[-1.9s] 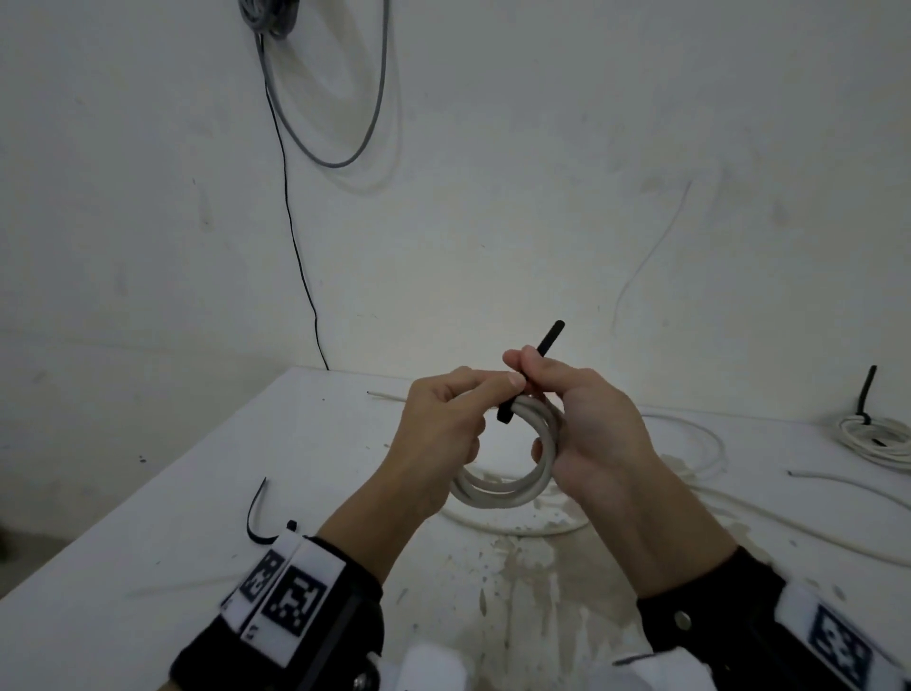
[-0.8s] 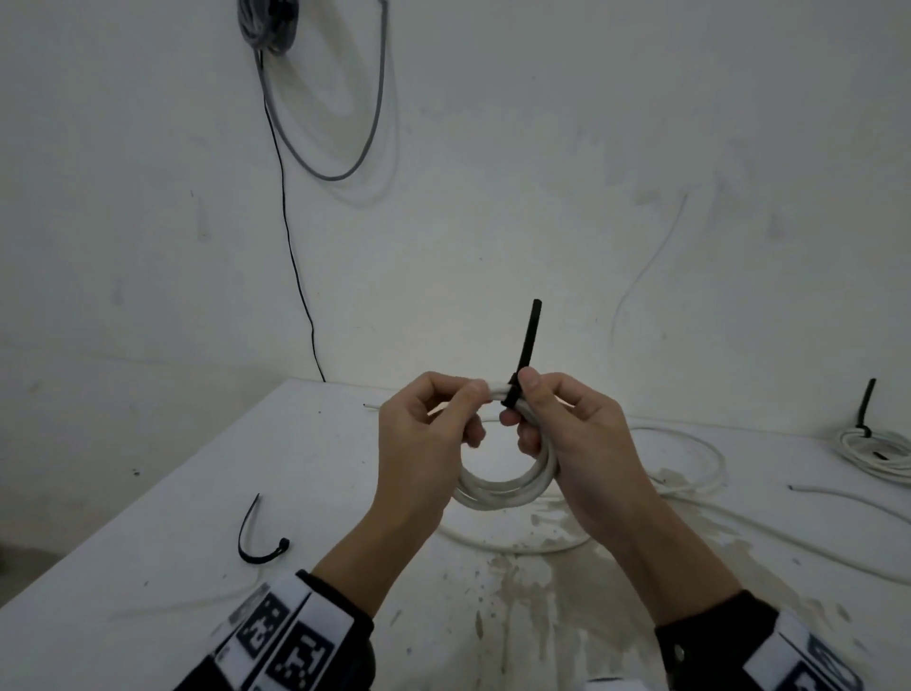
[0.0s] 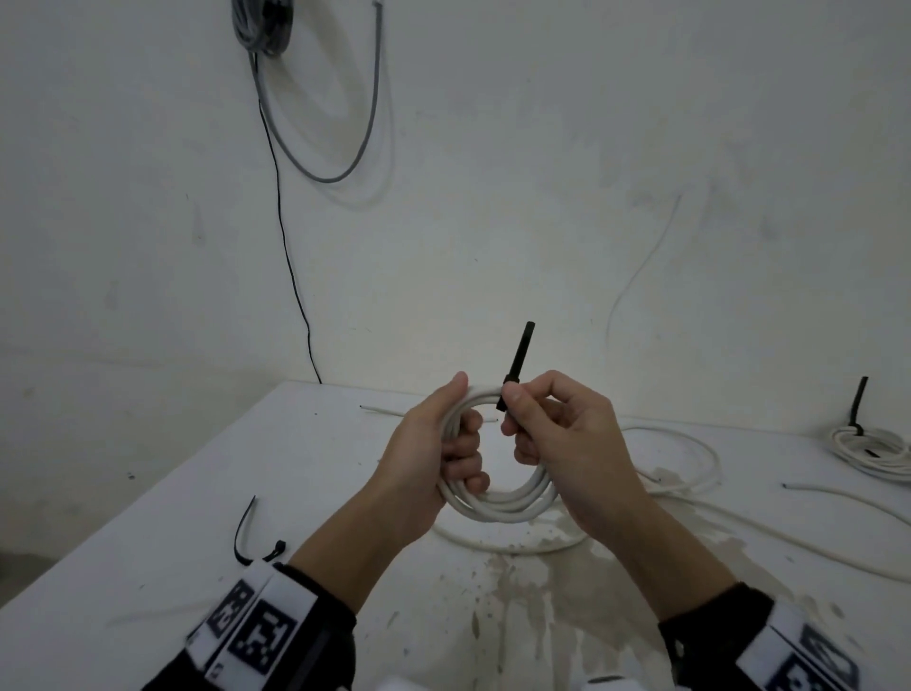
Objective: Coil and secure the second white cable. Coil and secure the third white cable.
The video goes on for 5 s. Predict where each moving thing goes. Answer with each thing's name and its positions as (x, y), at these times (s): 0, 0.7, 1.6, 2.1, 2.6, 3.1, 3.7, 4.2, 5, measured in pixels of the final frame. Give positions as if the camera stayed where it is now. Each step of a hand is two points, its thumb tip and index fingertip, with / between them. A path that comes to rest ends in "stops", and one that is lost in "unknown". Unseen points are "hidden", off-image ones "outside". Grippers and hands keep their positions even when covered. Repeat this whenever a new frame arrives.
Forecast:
coiled white cable: (498, 456) (467, 425) (489, 478) (488, 466) (567, 454) hidden hidden (906, 441) (906, 441)
long white cable: (737, 516) (737, 516) (737, 516) (737, 516) (737, 516) (737, 516) (737, 516) (737, 516) (559, 433)
black zip tie: (515, 370) (484, 333) (548, 368) (497, 383) (536, 384) hidden hidden (904, 424) (904, 424)
left hand: (467, 371)/(476, 427) (438, 353)/(438, 398) (510, 420)/(491, 445) (470, 387)/(495, 411) (514, 407)/(560, 433) unknown
right hand: (508, 386)/(507, 410) (475, 482)/(476, 448) (528, 361)/(525, 388) (539, 390)/(522, 431) (600, 470)/(588, 479) unknown

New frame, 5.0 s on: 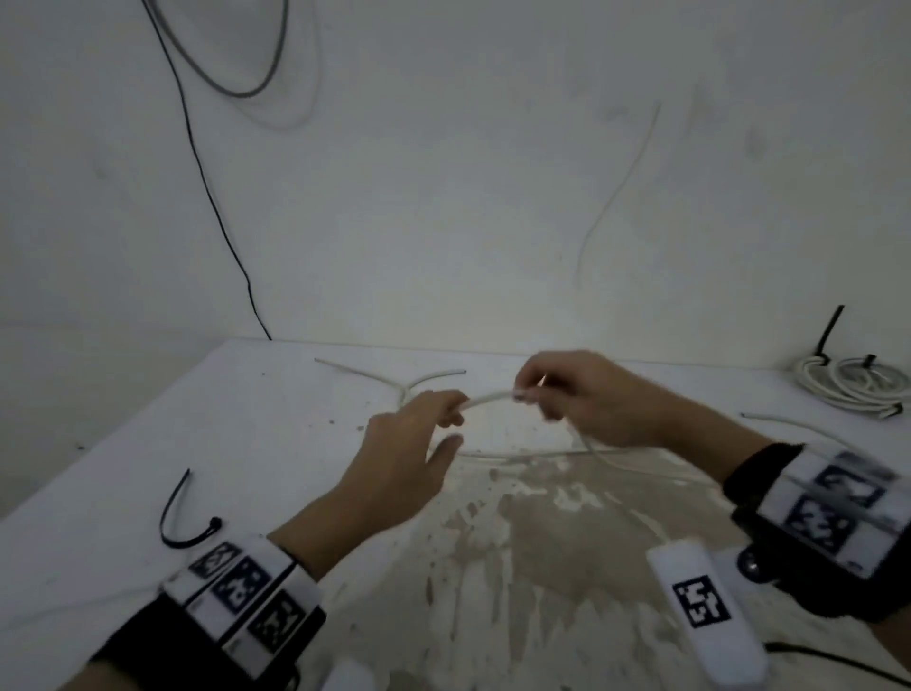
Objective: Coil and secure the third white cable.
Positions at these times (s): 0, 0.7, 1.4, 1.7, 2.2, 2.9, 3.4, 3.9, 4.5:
long white cable: (498, 398) (554, 54) (601, 137) (515, 130) (382, 153) (439, 275) (458, 383) (402, 401) (195, 207)
left hand: (459, 428)/(468, 396) (439, 164)/(470, 182) (424, 343)/(432, 367) (395, 234)/(403, 237) (349, 266)/(355, 308) (476, 314)/(450, 273) (509, 367)/(491, 290) (409, 333)/(412, 378) (221, 256)/(179, 260)
right hand: (526, 386)/(522, 396) (581, 227)/(585, 87) (665, 156)/(657, 156) (574, 244)/(556, 277) (481, 257)/(459, 271) (458, 275)/(444, 298) (461, 333)/(456, 341) (474, 372)/(475, 356) (544, 404)/(578, 430)

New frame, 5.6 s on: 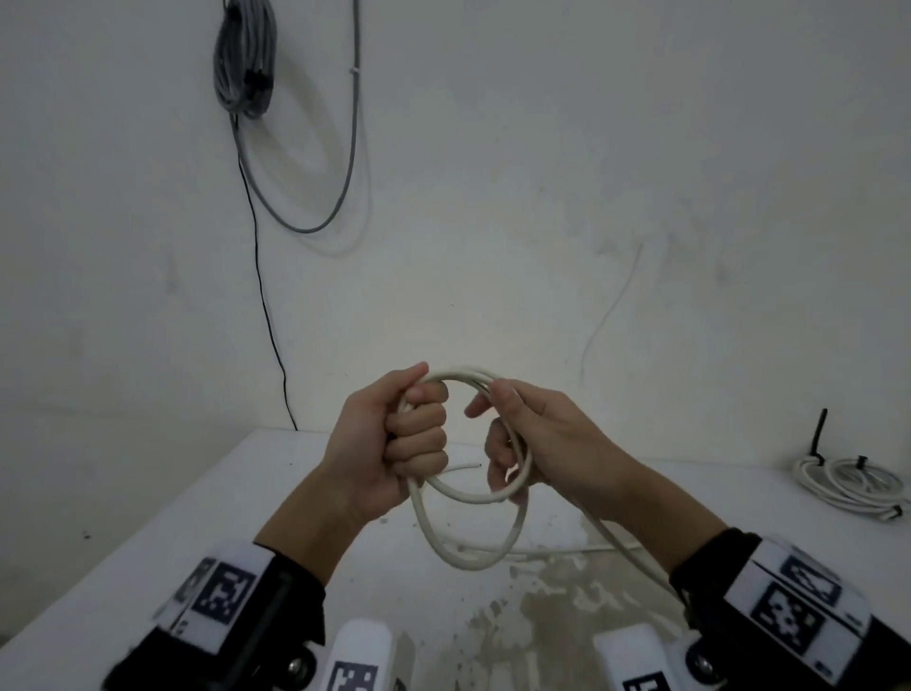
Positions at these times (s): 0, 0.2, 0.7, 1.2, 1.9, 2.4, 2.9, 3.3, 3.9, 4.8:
long white cable: (468, 459) (481, 463) (466, 466) (463, 471) (473, 445) (468, 454) (397, 397) (368, 404) (505, 467) (474, 541)
left hand: (446, 367)/(420, 401) (449, 375)/(466, 407) (442, 395)/(431, 415) (467, 400)/(448, 431) (446, 388)/(443, 415) (436, 385)/(419, 421) (330, 339)/(326, 369) (400, 359)/(422, 379) (477, 388)/(473, 432) (486, 447)/(464, 486)
right hand: (487, 381)/(472, 422) (488, 385)/(489, 435) (505, 414)/(489, 401) (571, 335)/(561, 344) (497, 382)/(499, 421) (518, 381)/(495, 423) (503, 447)/(539, 481) (525, 477)/(545, 493) (557, 385)/(508, 449) (555, 399)/(565, 423)

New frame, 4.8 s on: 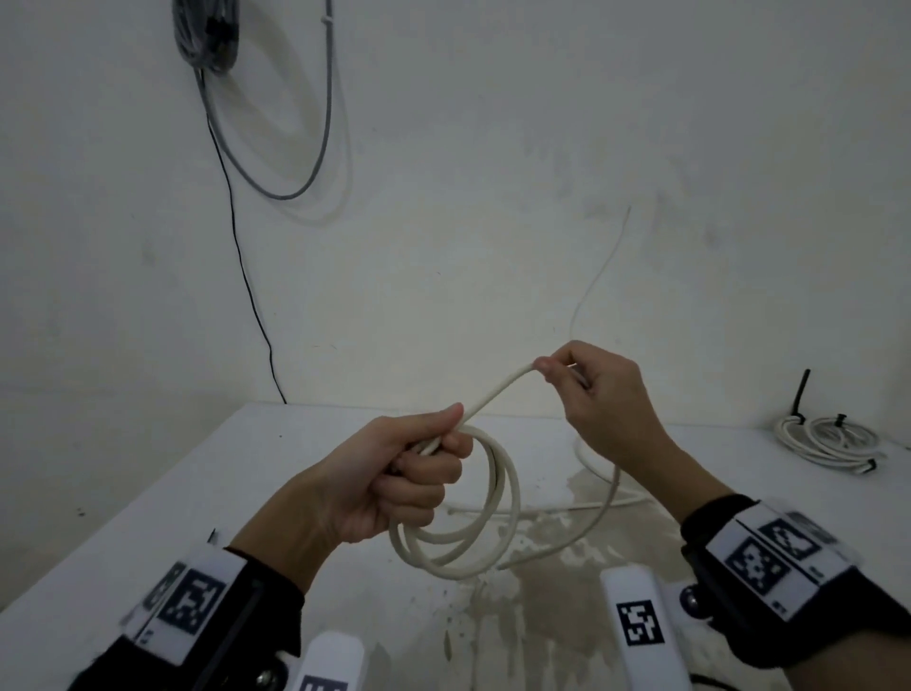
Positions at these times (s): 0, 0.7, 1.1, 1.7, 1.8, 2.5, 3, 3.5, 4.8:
long white cable: (458, 499) (449, 447) (459, 434) (383, 397) (455, 454) (479, 450) (462, 466) (434, 476) (122, 638)
curved black zip tie: (212, 537) (212, 537) (212, 537) (212, 537) (212, 537) (212, 537) (212, 537) (212, 537) (164, 549)
left hand: (468, 405)/(446, 444) (425, 396)/(437, 396) (422, 350)/(404, 390) (435, 367)/(458, 410) (460, 384)/(459, 455) (445, 376)/(453, 424) (422, 403)/(419, 440) (399, 408)/(403, 450) (117, 543)/(136, 577)
right hand: (539, 360)/(550, 384) (518, 353)/(495, 359) (490, 376)/(477, 394) (476, 467)/(501, 466) (470, 407)/(511, 415) (476, 372)/(490, 423) (496, 388)/(460, 433) (443, 408)/(439, 446) (245, 563)/(244, 567)

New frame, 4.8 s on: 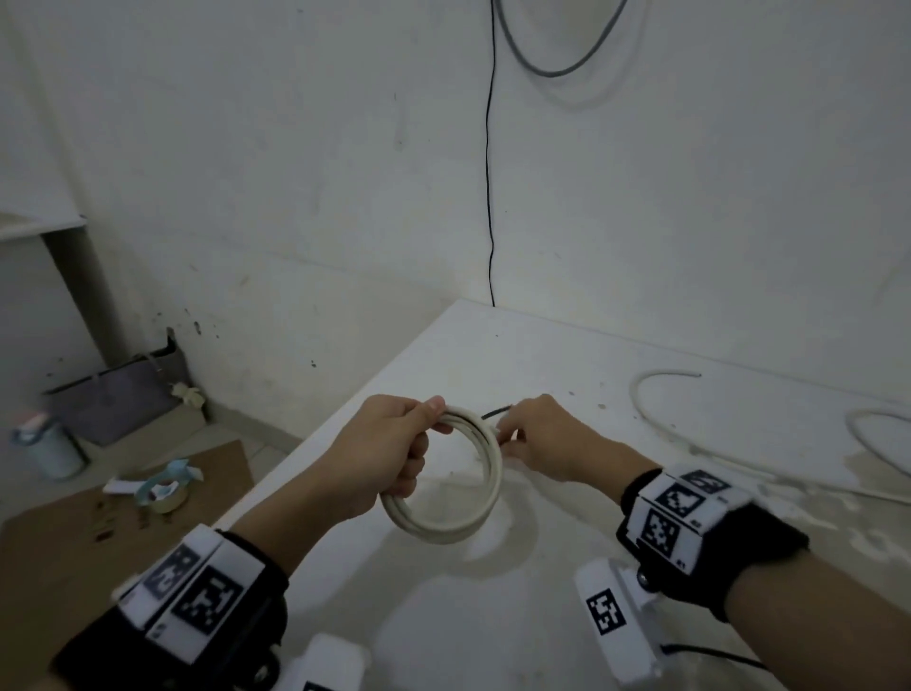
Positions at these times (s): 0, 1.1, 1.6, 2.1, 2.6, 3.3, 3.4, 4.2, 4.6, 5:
long white cable: (443, 474) (820, 475) (875, 460) (892, 413) (882, 507) outside outside (877, 477) outside outside
curved black zip tie: (498, 412) outside outside outside outside outside outside outside outside outside
left hand: (438, 395)/(449, 428) (812, 394)/(824, 421) (847, 334)/(865, 397) (812, 306)/(859, 369) (892, 371)/(877, 438) (873, 340)/(874, 400) (881, 335)/(885, 400) (818, 369)/(838, 414) (903, 384)/outside outside
right hand: (500, 443)/(496, 445) outside (868, 406)/(873, 359) (906, 422)/(874, 378) (904, 469)/outside outside outside outside outside outside

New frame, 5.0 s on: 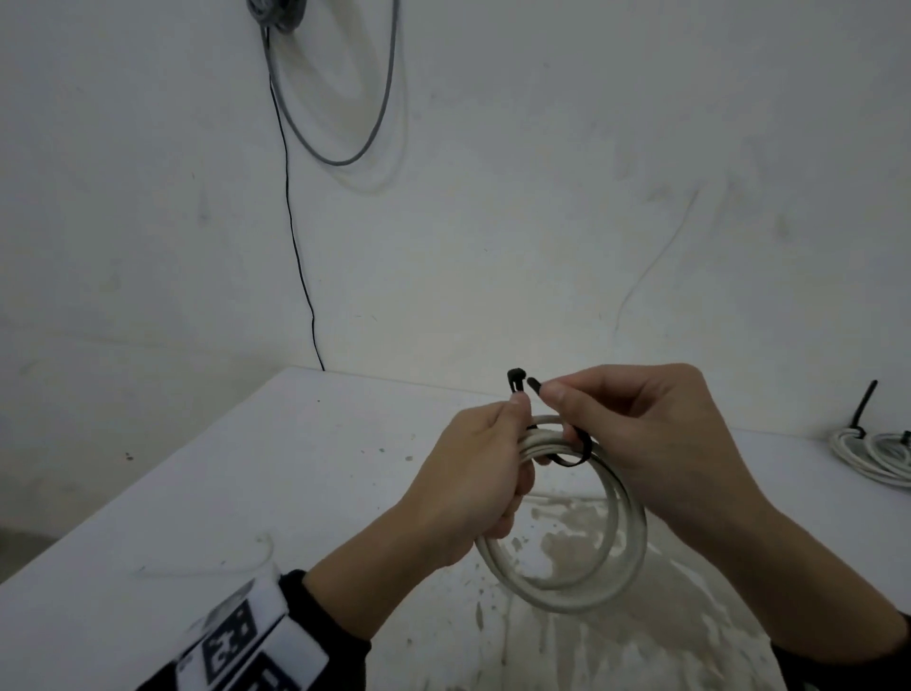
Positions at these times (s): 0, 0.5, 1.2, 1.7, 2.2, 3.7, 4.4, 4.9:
long white cable: (562, 520) (571, 518) (556, 515) (549, 517) (547, 522) (531, 493) (537, 503) (523, 452)
curved black zip tie: (562, 435) (577, 432) (576, 429) (574, 438) (565, 443) (561, 439) (605, 409) (595, 518)
left hand: (527, 388)/(542, 455) (542, 391)/(558, 469) (544, 404)/(568, 428) (546, 409)/(558, 442) (557, 428)/(554, 440) (549, 405)/(569, 380) (569, 449)/(588, 442) (583, 507)/(609, 427)
right hand: (544, 388)/(539, 405) (553, 376)/(563, 411) (564, 386)/(573, 420) (562, 404)/(568, 429) (555, 404)/(566, 433) (577, 427)/(574, 410) (616, 365)/(636, 375) (587, 535)/(606, 561)

